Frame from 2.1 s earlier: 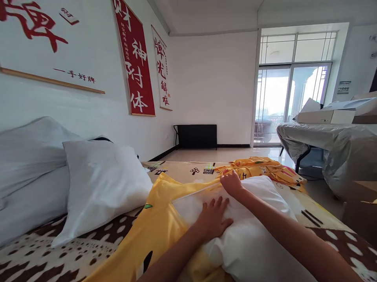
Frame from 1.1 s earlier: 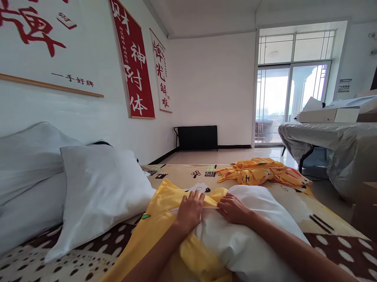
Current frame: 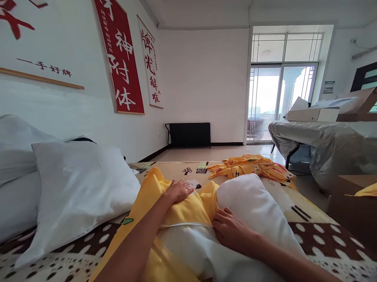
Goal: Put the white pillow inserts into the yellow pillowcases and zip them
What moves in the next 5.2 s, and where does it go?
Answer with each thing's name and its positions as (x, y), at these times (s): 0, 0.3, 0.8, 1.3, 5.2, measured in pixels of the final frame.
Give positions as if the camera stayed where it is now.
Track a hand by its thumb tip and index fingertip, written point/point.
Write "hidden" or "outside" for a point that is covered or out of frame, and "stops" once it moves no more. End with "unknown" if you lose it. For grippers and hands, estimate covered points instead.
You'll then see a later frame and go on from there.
white pillow insert: (236, 235) (227, 237) (228, 240) (227, 209) hidden
yellow pillowcase with carrot print: (165, 215) (163, 210) (130, 218) (142, 231) hidden
left hand: (195, 189)/(192, 189) (188, 196)/(179, 202) (173, 193)/(157, 194) (209, 237)/(209, 233) unknown
right hand: (215, 228)/(214, 232) (225, 210)/(214, 216) (223, 195)/(219, 192) (223, 226)/(215, 205) unknown

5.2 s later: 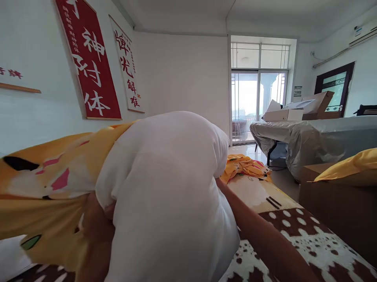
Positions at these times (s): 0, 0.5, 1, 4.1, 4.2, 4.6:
white pillow insert: hidden (173, 182) (182, 244) hidden hidden hidden
yellow pillowcase with carrot print: hidden (177, 136) (182, 200) (192, 224) (192, 226) (191, 216)

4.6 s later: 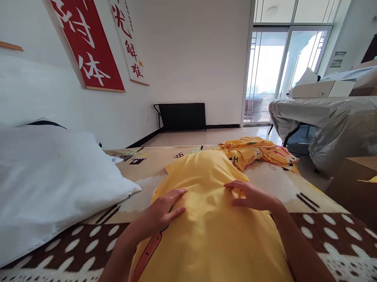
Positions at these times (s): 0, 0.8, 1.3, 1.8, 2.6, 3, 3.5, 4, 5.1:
yellow pillowcase with carrot print: (206, 215) (206, 219) (206, 219) (206, 218) (207, 220) (208, 219) (208, 218) (207, 220) (213, 262)
left hand: (182, 205)/(185, 195) (184, 200)/(183, 209) (190, 198)/(188, 205) (200, 205)/(195, 211) (188, 201)/(181, 219) (189, 198)/(193, 187) (180, 211)/(183, 201) outside/(225, 268) outside
right hand: (233, 199)/(227, 189) (224, 204)/(225, 206) (225, 190)/(223, 194) (219, 201)/(222, 202) (231, 194)/(233, 204) (225, 194)/(221, 179) (237, 197)/(236, 192) unknown

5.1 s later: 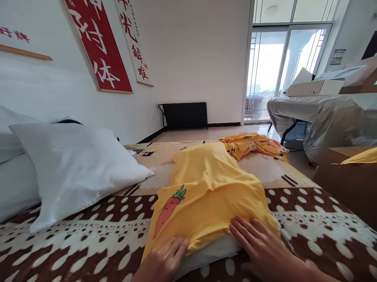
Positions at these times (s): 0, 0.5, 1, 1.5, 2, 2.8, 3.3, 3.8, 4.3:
white pillow insert: (209, 252) (209, 252) (209, 252) (209, 252) (209, 252) (204, 189) (201, 142) (199, 159) (206, 175)
yellow pillowcase with carrot print: (209, 196) (211, 200) (195, 166) (198, 157) (201, 162) (198, 149) stops
right hand: (241, 253)/(230, 228) (273, 227)/(254, 219) (272, 147)/(271, 148) (249, 138)/(249, 142) (233, 152)/(233, 155) (266, 210)/(253, 196) (244, 133)/(243, 135) (241, 147)/(239, 150) (221, 156)/(219, 166)

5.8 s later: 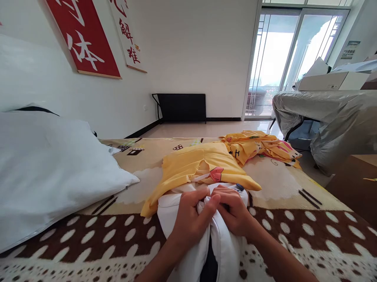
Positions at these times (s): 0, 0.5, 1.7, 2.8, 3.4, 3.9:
white pillow insert: (205, 231) (204, 212) (206, 211) (209, 225) (198, 221) (199, 222)
left hand: (218, 195)/(201, 212) (184, 173)/(176, 191) (178, 172)/(170, 190) (189, 195)/(177, 212) (229, 236)/(205, 262) (222, 223)/(210, 256)
right hand: (211, 202)/(222, 214) (181, 281)/outside (209, 259)/(222, 271) (236, 197)/(223, 185) (204, 218)/(184, 219) (196, 240)/(193, 230)

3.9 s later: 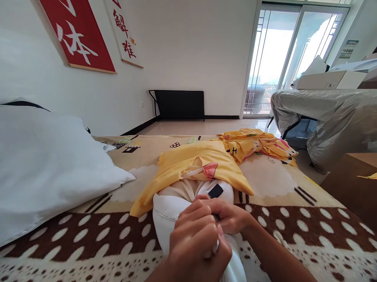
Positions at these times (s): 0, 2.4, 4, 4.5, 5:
white pillow insert: (194, 219) (210, 227) (185, 206) (192, 200) (192, 198)
yellow pillowcase with carrot print: (191, 164) (197, 160) (182, 163) (188, 158) (189, 160)
left hand: (216, 222)/(202, 256) (177, 175)/(175, 176) (206, 192)/(206, 189) (187, 181)/(194, 175) (186, 181)/(191, 177)
right hand: (190, 238)/(187, 229) (220, 193)/(215, 197) unknown

